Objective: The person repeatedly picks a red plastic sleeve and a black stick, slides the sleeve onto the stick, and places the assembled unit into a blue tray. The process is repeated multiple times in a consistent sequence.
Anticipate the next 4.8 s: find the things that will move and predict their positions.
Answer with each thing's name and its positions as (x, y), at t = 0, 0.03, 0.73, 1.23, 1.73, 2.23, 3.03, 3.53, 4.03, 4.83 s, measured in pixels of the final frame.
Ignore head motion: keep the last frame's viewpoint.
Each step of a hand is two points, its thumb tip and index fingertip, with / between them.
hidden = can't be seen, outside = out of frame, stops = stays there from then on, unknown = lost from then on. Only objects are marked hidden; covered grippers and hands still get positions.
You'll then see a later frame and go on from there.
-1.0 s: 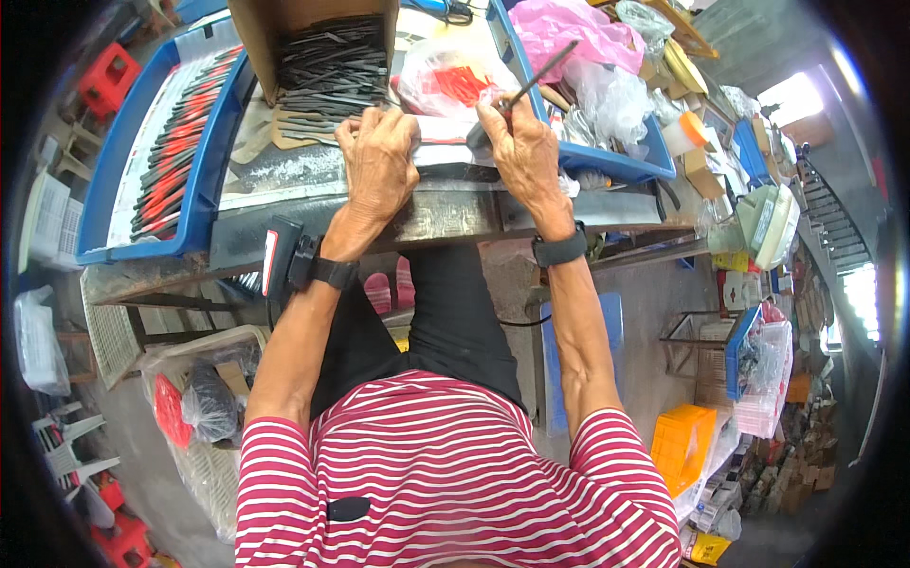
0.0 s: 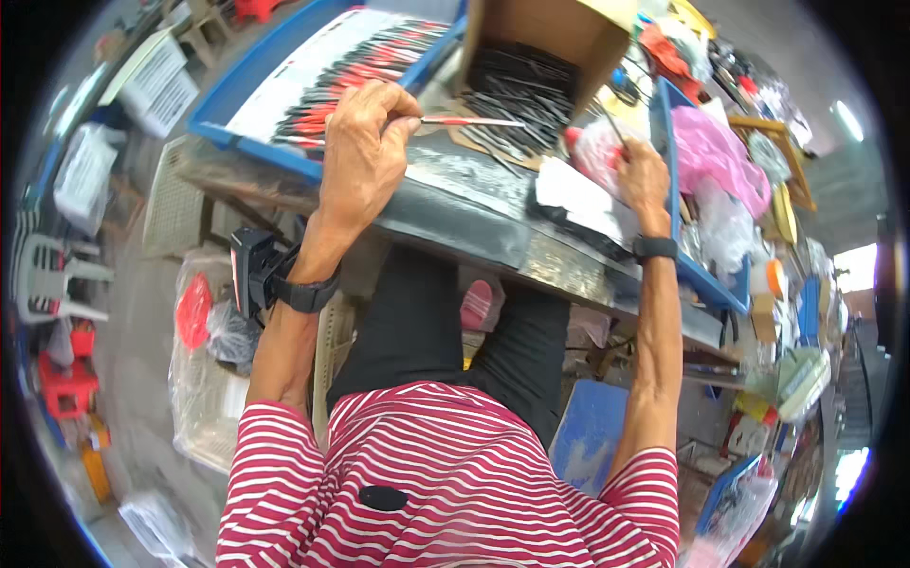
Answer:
black stick with red sleeve: (458, 121) (444, 114) (325, 105) hidden hidden hidden hidden hidden hidden hidden
long metal tool with dark handle: (616, 131) (615, 130) (682, 145) (677, 167) (678, 183) (652, 194) (680, 238) (591, 303) (576, 309) (613, 250)
red plastic sleeve: hidden hidden (644, 170) (642, 188) (639, 204) (635, 210) (638, 224) (596, 264) (573, 268) (591, 260)
black stick: hidden hidden hidden hidden hidden hidden hidden (574, 270) (566, 269) (581, 245)
left hand: (413, 122)/(413, 118) (393, 118)/(392, 113) (289, 111)/(291, 105) (303, 93)/(310, 81) (469, 134)/(476, 129) (469, 141)/(479, 138) (527, 208)/(543, 198) (566, 275)/(602, 220) (571, 276)/(602, 230) (585, 256)/(606, 227)
right hand: (622, 154)/(624, 151) (625, 154)/(626, 152) (657, 167)/(658, 173) (652, 191)/(650, 192) (657, 214)/(657, 216) (646, 228)/(645, 221) (651, 254)/(650, 242) (627, 310)/(625, 282) (602, 313)/(600, 285) (605, 288)/(600, 262)

